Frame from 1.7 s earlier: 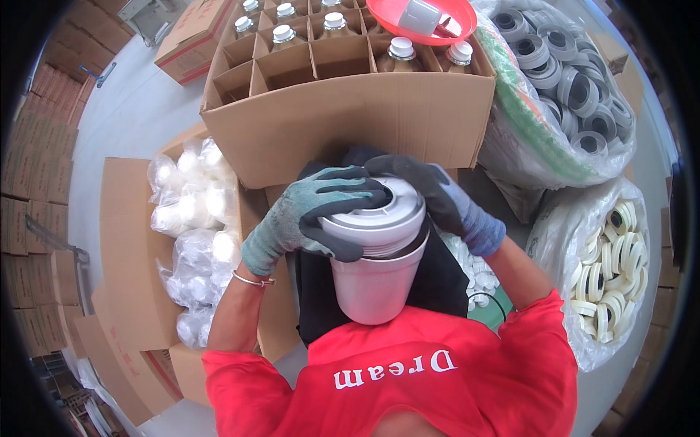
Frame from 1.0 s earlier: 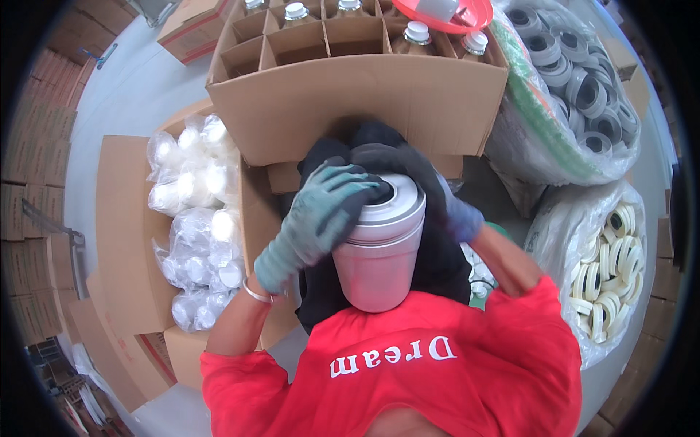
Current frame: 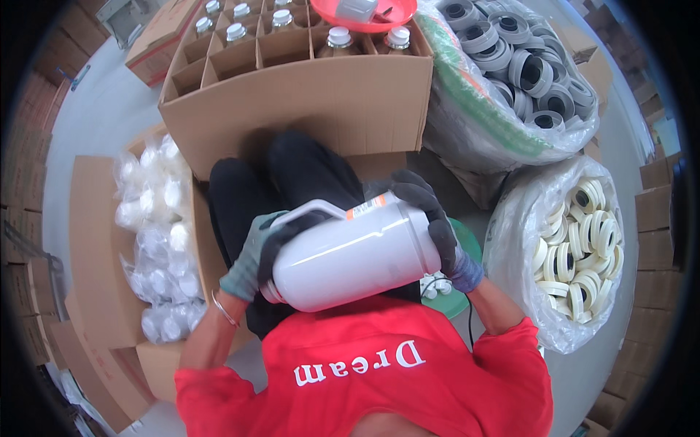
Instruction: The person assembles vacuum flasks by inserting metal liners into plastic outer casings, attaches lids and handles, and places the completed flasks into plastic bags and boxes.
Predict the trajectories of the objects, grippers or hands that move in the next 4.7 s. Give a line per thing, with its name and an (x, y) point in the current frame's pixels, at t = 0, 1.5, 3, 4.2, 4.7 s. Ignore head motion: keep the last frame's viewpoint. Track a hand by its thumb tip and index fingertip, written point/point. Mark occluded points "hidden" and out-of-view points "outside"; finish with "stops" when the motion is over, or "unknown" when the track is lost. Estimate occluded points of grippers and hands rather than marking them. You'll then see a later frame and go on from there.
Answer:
white vacuum flask with handle: (352, 255) (349, 226) (349, 237) (228, 135) (237, 174)
white plastic cup lid: (357, 8) (357, 8) (357, 8) outside (332, 47)
left hand: (299, 232)/(304, 220) (289, 218)/(298, 204) (283, 224)/(287, 210) (244, 173)/(241, 178) (249, 189)/(234, 177)
right hand: (418, 206)/(405, 180) (427, 240)/(396, 133) (411, 281)/(334, 163) (355, 24)/outside (331, 159)/(313, 108)

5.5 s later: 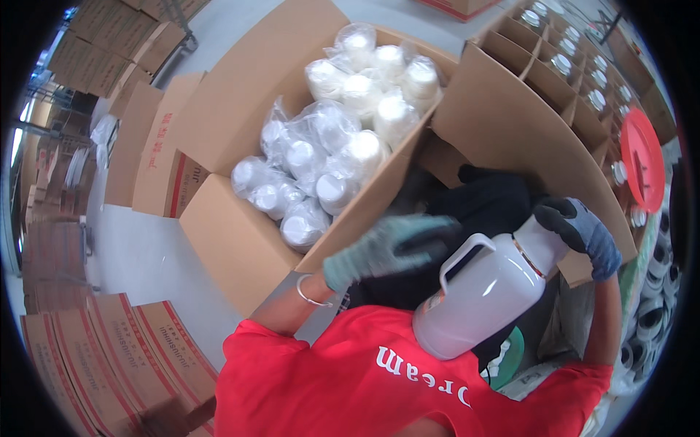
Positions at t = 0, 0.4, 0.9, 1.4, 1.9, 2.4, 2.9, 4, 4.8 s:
white plastic cup lid: (544, 238) (540, 230) (535, 236) (535, 234) (535, 234) (535, 234) (535, 234) (535, 234) (515, 230)
clear plastic bag: hidden hidden hidden hidden (421, 190) (429, 75) (532, 97) (525, 206) (473, 276)
clear plastic bag: (304, 226) (308, 233) (306, 224) (375, 131) (509, 81) (499, 165) stops
left hand: (427, 248)/(444, 208) (321, 204)/(308, 198) (312, 174)/(296, 176) (375, 88)/(397, 62) (382, 190)/(377, 179) (429, 81)/(428, 51) (517, 136)/(523, 109) (461, 234)/(476, 203) (385, 319)/(393, 304)
right hand: (542, 221)/(536, 210) (534, 194)/(530, 189) (524, 207)/(520, 191) (431, 113)/(428, 110) (563, 84)/(555, 81) (572, 178)/(587, 144) (588, 122)/(575, 107) (554, 225)/(560, 209) (474, 352)/(482, 335)

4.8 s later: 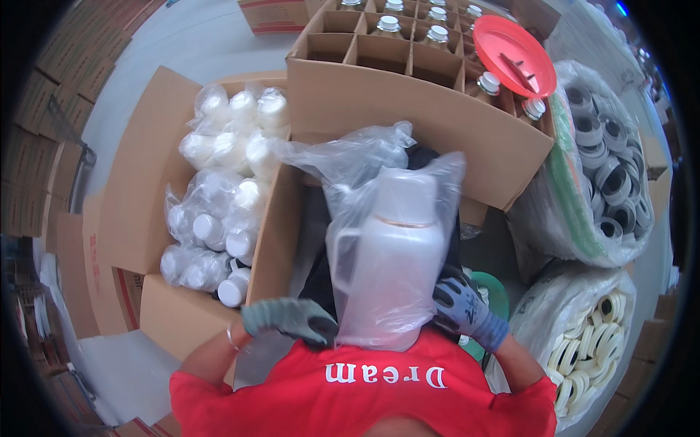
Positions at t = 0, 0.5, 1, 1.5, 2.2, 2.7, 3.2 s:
white vacuum flask with handle: (394, 279) (325, 273) (160, 178) (180, 223) stops
white plastic cup lid: (406, 198) (294, 214) (135, 185) (175, 219) stops
clear plastic bag: (394, 257) (332, 253) (156, 178) (179, 221) stops
white flask casing with handle: (242, 241) (242, 241) (242, 241) (242, 241) (200, 230) (420, 224) (368, 161)
white plastic cup lid: (238, 244) (238, 244) (238, 244) (238, 244) (148, 228) (240, 253) (386, 277)
left hand: (326, 332)/(330, 316) (280, 273)/(286, 246) (172, 200)/(169, 200) (245, 256)/(240, 258) (187, 277)/(186, 262) (338, 240)/(337, 207) (262, 140)/(268, 134)
right hand: (436, 321)/(432, 303) (407, 327)/(399, 297) (418, 146)/(419, 151) (404, 129)/(397, 111) (385, 158)/(373, 131) (465, 158)/(450, 154) (464, 242)/(453, 177)

